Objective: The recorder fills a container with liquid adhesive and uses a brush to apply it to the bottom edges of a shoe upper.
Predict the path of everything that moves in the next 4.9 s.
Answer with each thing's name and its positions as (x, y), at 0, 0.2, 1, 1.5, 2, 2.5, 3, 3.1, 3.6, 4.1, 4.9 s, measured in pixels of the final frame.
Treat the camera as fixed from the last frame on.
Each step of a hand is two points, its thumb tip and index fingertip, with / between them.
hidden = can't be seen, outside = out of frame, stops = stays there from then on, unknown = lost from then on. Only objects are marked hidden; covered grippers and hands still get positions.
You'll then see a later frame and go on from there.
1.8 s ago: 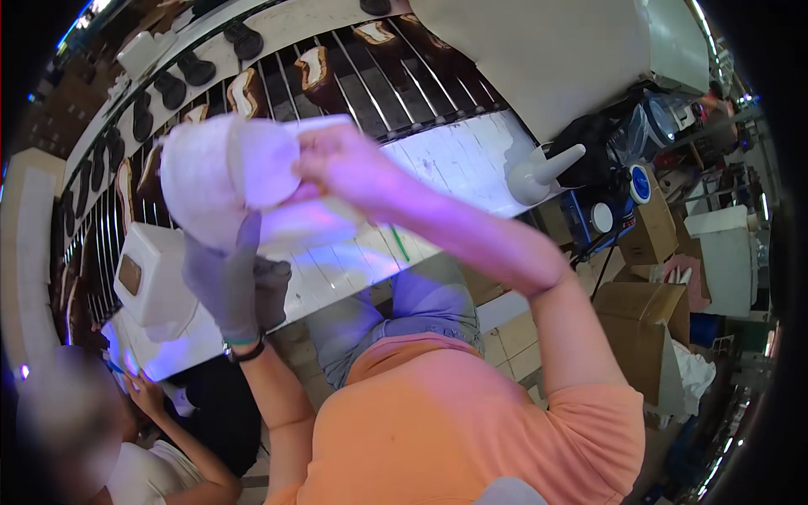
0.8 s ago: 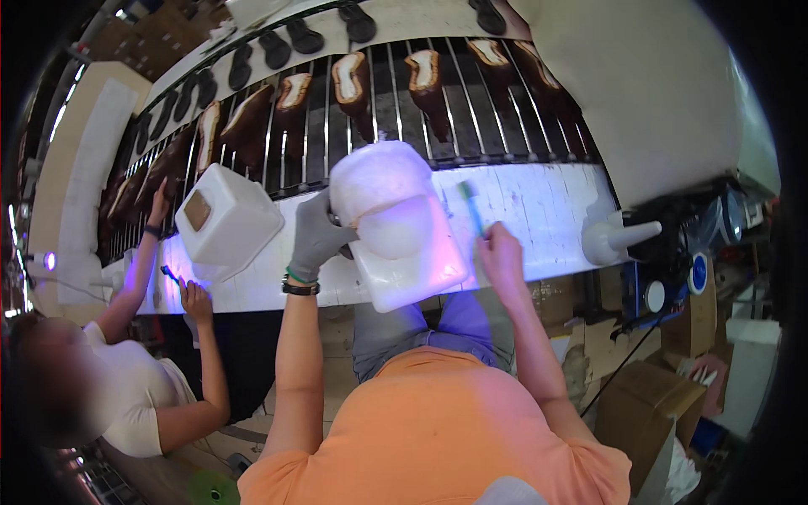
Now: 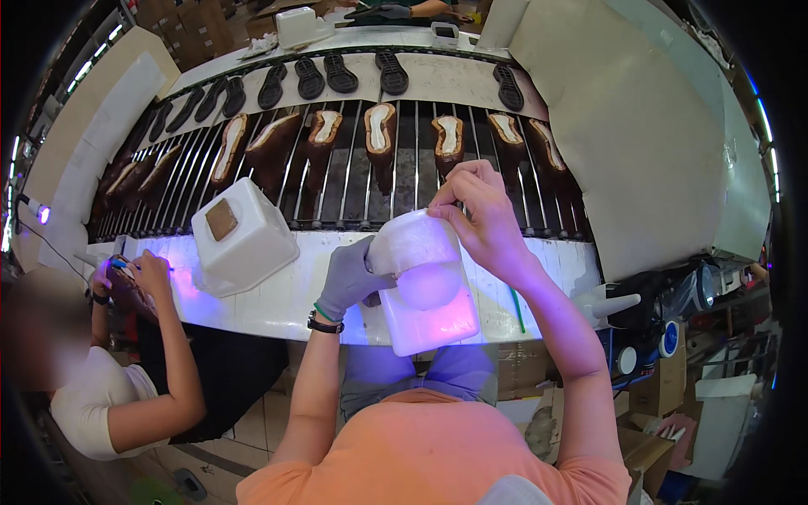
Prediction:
white translucent plastic glue container: (425, 283) (426, 282) (431, 298) (429, 300) (421, 298) (427, 307) (471, 281) (474, 279) (478, 278) stops
left hand: (398, 279)/(386, 246) (398, 278)/(386, 248) (402, 293)/(394, 260) (402, 295)/(393, 260) (398, 279)/(388, 249) (405, 290)/(393, 262) (446, 294)/(420, 267) (448, 292)/(422, 277) (454, 290)/(428, 267) (453, 287)/(426, 276) (459, 289)/(435, 265)
right hand: (437, 210)/(439, 206) (436, 208)/(443, 201) (454, 229)/(452, 220) (456, 231)/(452, 216) (449, 220)/(454, 214) (470, 225)/(474, 227) (505, 223)/(513, 217) (495, 214)/(498, 209) (502, 227)/(512, 220) (481, 243)/(476, 189) (479, 217)/(484, 211)

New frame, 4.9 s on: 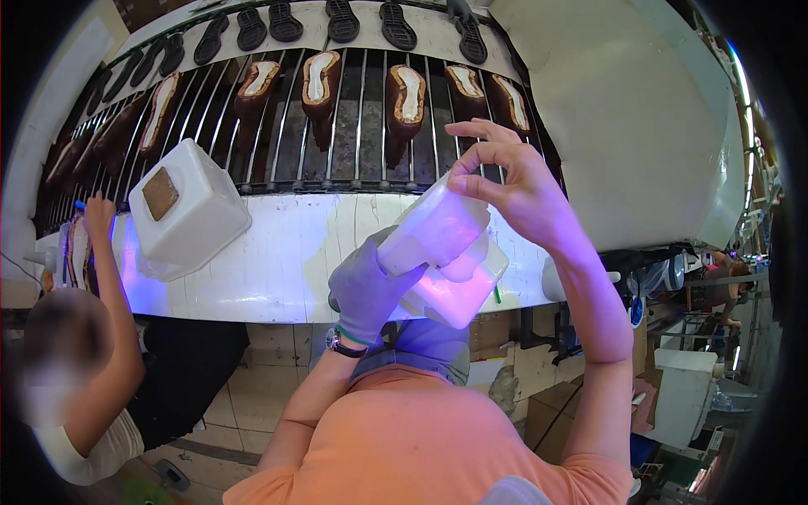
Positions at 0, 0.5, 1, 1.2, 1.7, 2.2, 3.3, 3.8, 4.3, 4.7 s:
white translucent plastic glue container: (448, 250) (450, 251) (451, 250) (449, 252) (447, 249) (447, 249) (476, 219) stops
left hand: (422, 264)/(393, 236) (429, 264)/(395, 231) (429, 261)/(399, 228) (428, 262)/(398, 229) (430, 259)/(401, 231) (433, 258)/(399, 229) (486, 189)/(444, 174) (491, 183)/(451, 165) (489, 190)/(445, 171) (480, 195)/(438, 176)
right hand: (453, 186)/(458, 179) (461, 175)/(473, 171) (474, 170)/(480, 170) (473, 176)/(476, 174) (472, 174)/(476, 174) (500, 157)/(504, 157) (512, 174)/(521, 173) (521, 172)/(523, 171) (519, 178)/(518, 172) (504, 186)/(503, 184)

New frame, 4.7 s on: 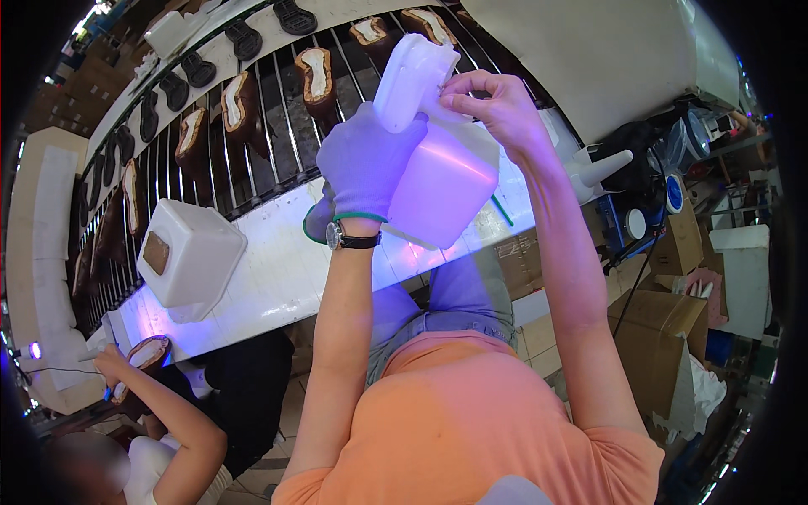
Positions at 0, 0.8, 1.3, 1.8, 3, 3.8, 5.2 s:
white translucent plastic glue container: (434, 146) (435, 142) (436, 147) (435, 153) (398, 184) (403, 180) (414, 174)
left hand: (422, 125)/(375, 126) (430, 114)/(386, 119) (428, 128)/(382, 134) (424, 135)/(380, 142) (385, 201)/(357, 192) (391, 201)/(363, 192) (403, 191)/(369, 185)
right hand: (441, 103)/(442, 102) (455, 86)/(462, 87) (447, 101)/(447, 99) (444, 109)/(449, 114) (397, 210)/(404, 196) (412, 197)/(415, 191) (428, 187)/(430, 181)

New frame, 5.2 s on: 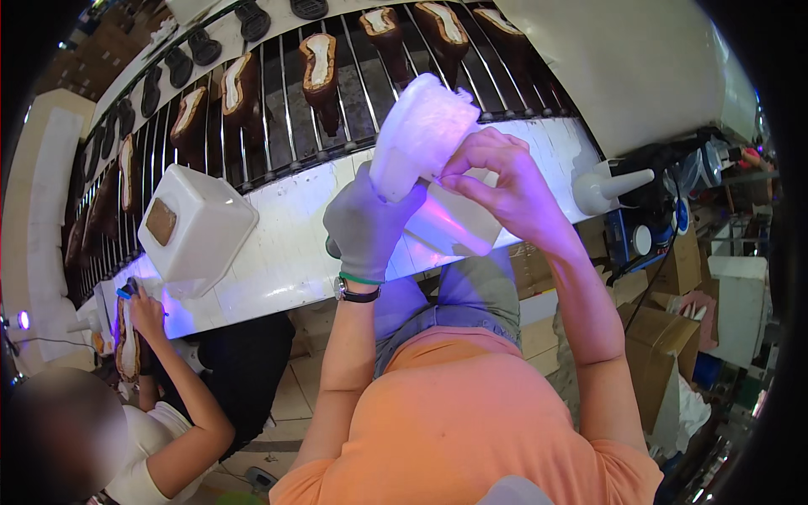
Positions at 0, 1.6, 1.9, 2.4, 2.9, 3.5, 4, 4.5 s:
white translucent plastic glue container: (433, 168) (486, 144) stops
left hand: (420, 185)/(385, 175) (478, 114)/(442, 108) (480, 124)/(435, 122) (478, 125)/(431, 127) (474, 123)/(439, 112) (479, 118)/(445, 111) (484, 112)/(449, 102) (483, 114)/(449, 104)
right hand: (450, 184)/(452, 179) (494, 56)/(506, 52) (495, 59)/(505, 51) (498, 60)/(500, 45) (493, 103)/(499, 51) (516, 89)/(518, 59) (521, 78)/(518, 56) (517, 79)/(520, 58)

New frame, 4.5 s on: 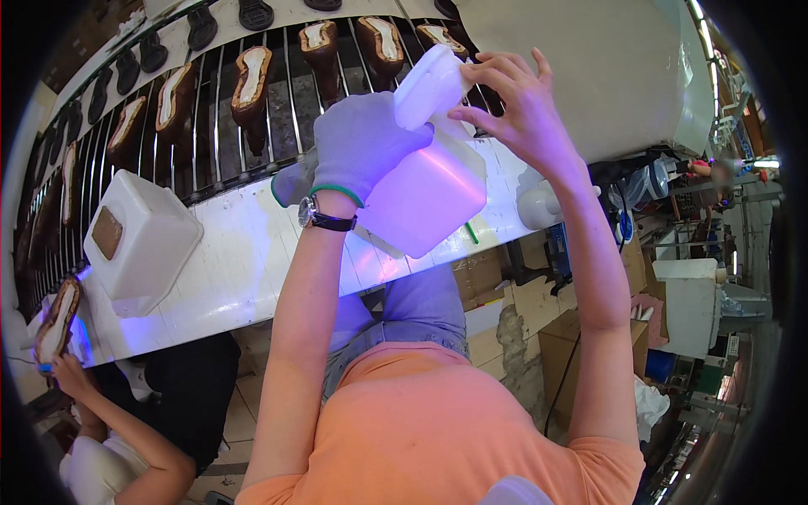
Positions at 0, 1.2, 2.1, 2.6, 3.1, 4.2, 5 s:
right hand: (463, 98)/(469, 77) (465, 100)/(464, 82) (505, 50)/(511, 46) (478, 101)/(471, 91) (475, 76)/(470, 67) (459, 89)/(461, 78) (460, 92)/(461, 71)

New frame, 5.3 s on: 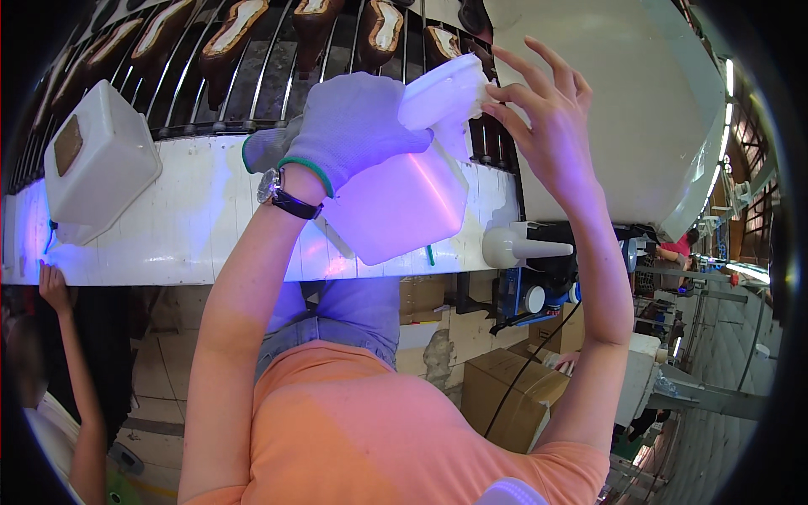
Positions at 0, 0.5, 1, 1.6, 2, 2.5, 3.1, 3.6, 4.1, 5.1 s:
white translucent plastic glue container: (409, 170) (402, 171) (403, 172) (399, 163) (395, 165) (383, 168) (377, 165) (386, 170) (377, 165) (374, 168)
left hand: (417, 137)/(390, 115) (416, 143)/(377, 117) (408, 145)/(374, 123) (406, 152)/(364, 126) (391, 153)/(353, 123) (378, 148)/(338, 125) (377, 143)/(337, 121) (379, 146)/(342, 122) (370, 146)/(330, 127) (369, 148)/(325, 130)
right hand: (486, 105)/(496, 92) (481, 105)/(490, 104) (478, 123)/(488, 110) (440, 135)/(480, 100) (436, 128)/(451, 101) (421, 131)/(438, 118) (429, 116)/(440, 109) (437, 115)/(449, 109) (429, 119)/(442, 112) (422, 125)/(435, 113)

